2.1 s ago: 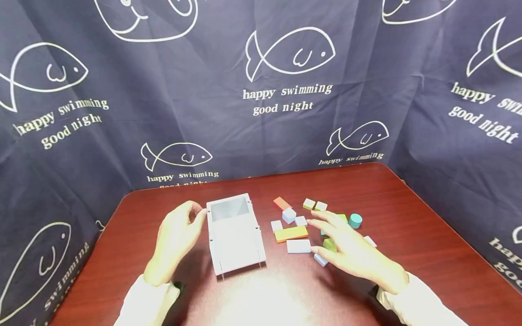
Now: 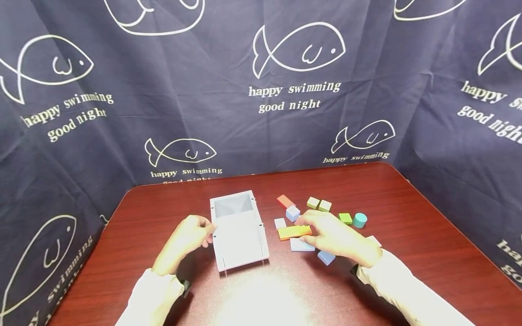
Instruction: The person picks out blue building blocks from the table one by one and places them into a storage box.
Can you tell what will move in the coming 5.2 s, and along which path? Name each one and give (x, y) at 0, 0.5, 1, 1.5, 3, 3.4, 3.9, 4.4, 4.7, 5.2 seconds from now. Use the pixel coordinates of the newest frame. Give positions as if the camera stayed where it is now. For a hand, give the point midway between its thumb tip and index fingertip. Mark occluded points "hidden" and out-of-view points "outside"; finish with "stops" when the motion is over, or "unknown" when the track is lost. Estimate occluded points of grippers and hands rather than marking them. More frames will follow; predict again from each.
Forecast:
long light blue rectangular block: (302, 244) (302, 244) (301, 244) (302, 245) (300, 241) (295, 233) (281, 222) (263, 220) (251, 218) (233, 223)
right hand: (305, 234) (305, 241) (306, 245) (307, 247) (307, 242) (302, 235) (290, 225) (271, 222) (259, 220) (242, 229)

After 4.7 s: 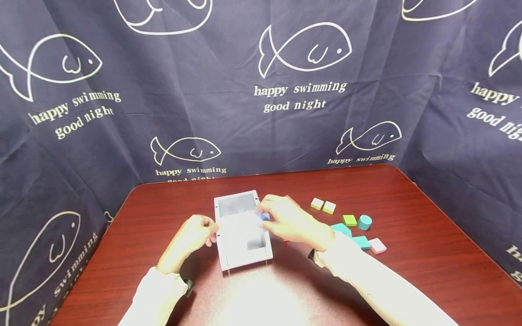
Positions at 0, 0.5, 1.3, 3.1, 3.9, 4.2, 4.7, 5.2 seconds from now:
long light blue rectangular block: (254, 218) (236, 222) (233, 238) (234, 244) stops
right hand: (262, 220) (246, 229) (242, 242) (245, 244) (238, 242) (236, 244) (251, 238) (273, 221)

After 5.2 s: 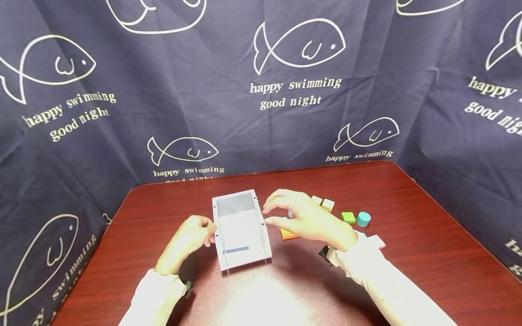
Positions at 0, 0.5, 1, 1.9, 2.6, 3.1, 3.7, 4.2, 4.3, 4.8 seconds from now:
right hand: (271, 220) (293, 205) (303, 200) (297, 218) (300, 218) (307, 217) (308, 217) (308, 214) (308, 213) (305, 207)

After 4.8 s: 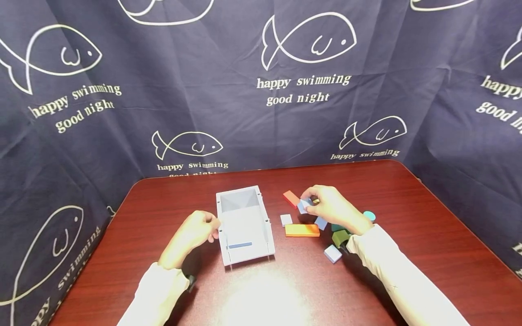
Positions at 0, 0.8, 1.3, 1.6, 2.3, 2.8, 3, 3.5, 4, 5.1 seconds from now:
light blue cube block: (304, 206) (293, 200) (281, 198) (273, 198) (260, 201) (251, 205) (245, 207) (237, 214) (238, 223) (237, 227)
right hand: (309, 205) (298, 199) (287, 197) (279, 198) (264, 201) (254, 206) (248, 208) (239, 213) (243, 217) (243, 222)

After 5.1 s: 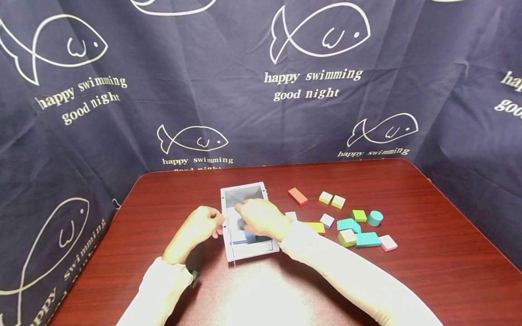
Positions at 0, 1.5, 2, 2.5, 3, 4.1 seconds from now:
right hand: (248, 219) (242, 216) (243, 214) (248, 209) (264, 196) (322, 192)

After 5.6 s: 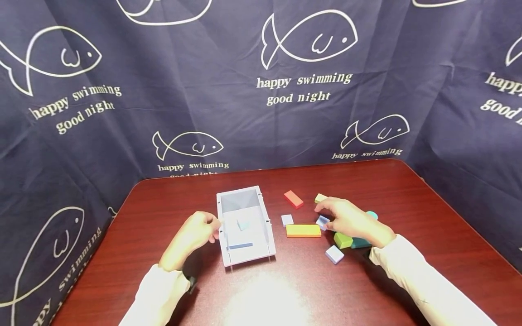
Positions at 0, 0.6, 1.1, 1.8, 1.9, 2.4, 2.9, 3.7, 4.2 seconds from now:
light blue flat square block: (323, 223) (323, 222) (324, 220) (324, 221) (324, 221) (324, 221) (324, 213) (313, 201) (291, 197)
right hand: (326, 218) (327, 225) (329, 223) (328, 223) (328, 223) (327, 223) (329, 214) (319, 200) (296, 198)

